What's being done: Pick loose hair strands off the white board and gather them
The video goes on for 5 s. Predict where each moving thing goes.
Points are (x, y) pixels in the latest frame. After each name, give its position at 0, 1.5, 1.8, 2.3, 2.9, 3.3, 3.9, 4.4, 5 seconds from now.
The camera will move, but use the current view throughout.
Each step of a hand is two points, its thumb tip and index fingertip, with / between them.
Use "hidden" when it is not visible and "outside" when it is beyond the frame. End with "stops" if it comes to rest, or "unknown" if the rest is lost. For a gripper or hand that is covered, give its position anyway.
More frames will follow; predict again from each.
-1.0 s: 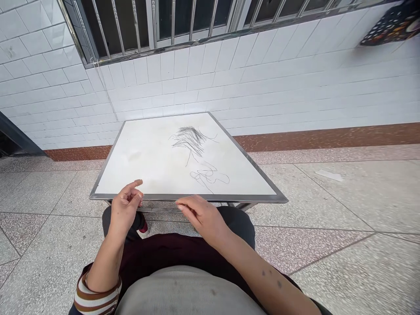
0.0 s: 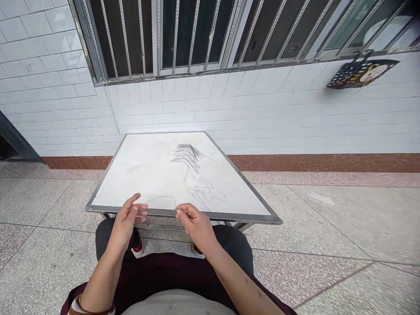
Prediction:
thin hair strand: (168, 197) (185, 171) hidden hidden hidden hidden hidden hidden hidden
thin hair strand: (196, 191) (196, 191) (196, 191) (196, 191) (196, 191) (196, 189) (188, 185) (185, 177) (164, 212)
left hand: (138, 203)/(139, 195) (171, 226)/(174, 228) (174, 226)/(175, 228) (178, 232)/(179, 231) (180, 239)/(181, 237) (176, 239)/(177, 237) (173, 233)/(173, 229) (176, 235)/(175, 231) (159, 205)/(153, 196)
right hand: (178, 209)/(175, 211) (181, 170)/(181, 171) (197, 168)/(195, 168) (212, 190)/(209, 192) (207, 202)/(206, 203) (205, 202)/(204, 200) (193, 193)/(188, 190) (190, 181)/(186, 178) (177, 221)/(168, 219)

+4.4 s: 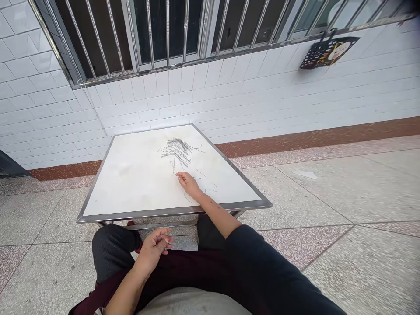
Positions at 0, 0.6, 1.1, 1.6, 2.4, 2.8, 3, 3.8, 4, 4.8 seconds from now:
thin hair strand: (175, 174) (155, 215) (152, 222) (150, 223) (155, 223) (158, 223) (161, 223) (160, 225) (161, 225) (171, 242)
left hand: (170, 237)/(170, 231) (147, 209)/(142, 200) (145, 216)/(139, 204) (143, 218)/(135, 205) (146, 220)/(143, 209) (151, 224)/(148, 211) (157, 228)/(151, 213) (157, 228)/(147, 209) (155, 226)/(146, 210) (160, 230)/(158, 214)
right hand: (180, 178)/(176, 175) (169, 223)/(160, 221) (165, 231)/(157, 231) (164, 231)/(158, 232) (161, 235)/(157, 232) (160, 222)/(160, 223) (161, 221)/(160, 219) (163, 219)/(158, 218) (163, 221)/(157, 219) (166, 218)/(162, 222)

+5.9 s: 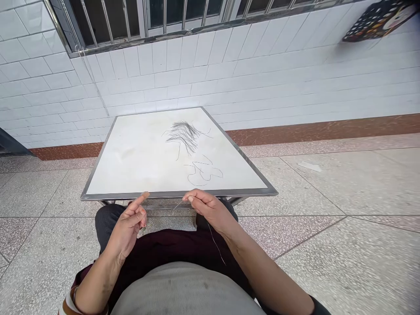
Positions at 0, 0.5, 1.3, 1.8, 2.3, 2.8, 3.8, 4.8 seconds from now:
thin hair strand: (200, 210) (197, 223) (198, 228) (196, 227) (191, 216) (186, 214) (187, 220) (191, 221)
left hand: (147, 208)/(148, 194) (167, 215)/(167, 196) (169, 234)/(179, 209) (167, 229)/(176, 206) (166, 213)/(165, 197) (168, 200)/(165, 185) (183, 196)/(178, 180) (174, 202)/(181, 184)
right hand: (187, 197)/(183, 201) (181, 204)/(176, 207) (177, 217)/(176, 222) (175, 214)/(173, 219) (179, 206)/(177, 211) (181, 198)/(178, 200) (185, 199)/(179, 202) (186, 201)/(181, 202)

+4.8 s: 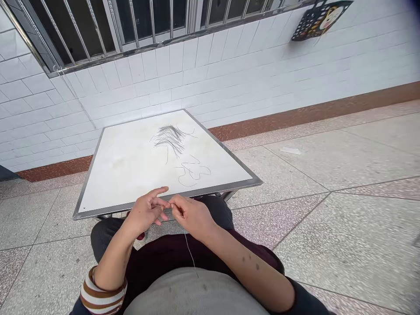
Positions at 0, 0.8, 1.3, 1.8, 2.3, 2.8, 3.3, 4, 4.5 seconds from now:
thin hair strand: (182, 226) (176, 217) (170, 209) (166, 212) (164, 213) (165, 216) (166, 219) (163, 219) (155, 216)
left hand: (163, 209)/(168, 190) (169, 201)/(164, 187) (169, 204)/(164, 189) (164, 202)/(161, 190) (161, 200)/(157, 190) (162, 201)/(158, 190) (157, 201)/(153, 190) (156, 203)/(152, 190) (137, 198)/(133, 190)
right hand: (176, 206)/(171, 207) (174, 201)/(174, 207) (170, 206)/(171, 211) (167, 210)/(168, 213) (168, 213)/(166, 213) (167, 218)/(166, 216) (166, 219)/(167, 218) (165, 221)/(166, 222) (169, 220)/(172, 226)

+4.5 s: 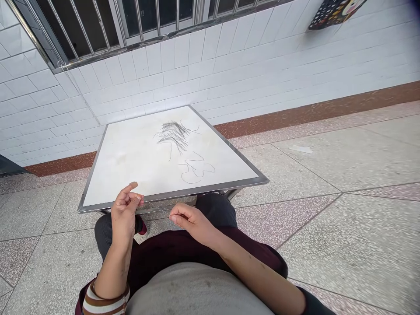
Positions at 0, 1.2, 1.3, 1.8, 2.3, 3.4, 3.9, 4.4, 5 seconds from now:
thin hair strand: (157, 212) (148, 202) (149, 202) (151, 203) (144, 215) (158, 167) (159, 156) (138, 179) (150, 192)
left hand: (140, 194)/(136, 186) (143, 193)/(139, 184) (142, 194)/(138, 184) (144, 195)/(140, 187) (118, 193)/(114, 186) (142, 199)/(144, 195) (141, 199)/(142, 194) (127, 192)/(125, 184) (144, 198)/(142, 188)
right hand: (171, 216)/(174, 222) (158, 203)/(151, 205) (159, 204)/(152, 204) (163, 206)/(157, 208) (176, 219)/(172, 222) (166, 183)/(168, 185) (160, 163)/(162, 166) (152, 195)/(152, 198) (157, 190)/(152, 188)

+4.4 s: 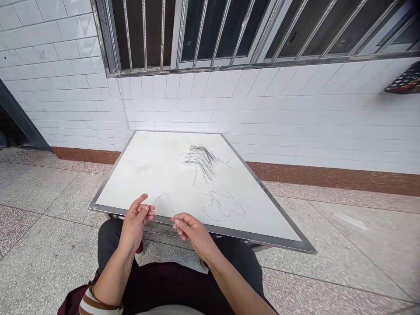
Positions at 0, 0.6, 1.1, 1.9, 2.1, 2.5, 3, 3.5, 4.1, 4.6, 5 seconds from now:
thin hair strand: (166, 196) (179, 216) (187, 222) (194, 188) (190, 184) (195, 173) (195, 171) (195, 171) (195, 171) hidden hidden
thin hair strand: (213, 211) (213, 211) (213, 211) (213, 211) (213, 211) (213, 211) (213, 211) (213, 211) (213, 201) (207, 218) (206, 253)
left hand: (149, 205)/(147, 195) (168, 220)/(165, 206) (171, 226)/(170, 211) (156, 201)/(156, 198) (153, 195)/(153, 190) (153, 197)/(154, 192) (153, 197)/(153, 192) (152, 195)/(153, 191) (153, 195)/(153, 191) (194, 214)/(192, 201) (197, 225)/(191, 210)
right hand: (175, 218)/(172, 220) (183, 215)/(176, 210) (186, 220)/(183, 221) (193, 190)/(190, 190) (189, 181)/(188, 182) (192, 171)/(193, 171) (226, 172)/(221, 173) (228, 212)/(225, 211) (232, 212)/(229, 213) (216, 222)/(218, 225) (209, 226)/(209, 228)

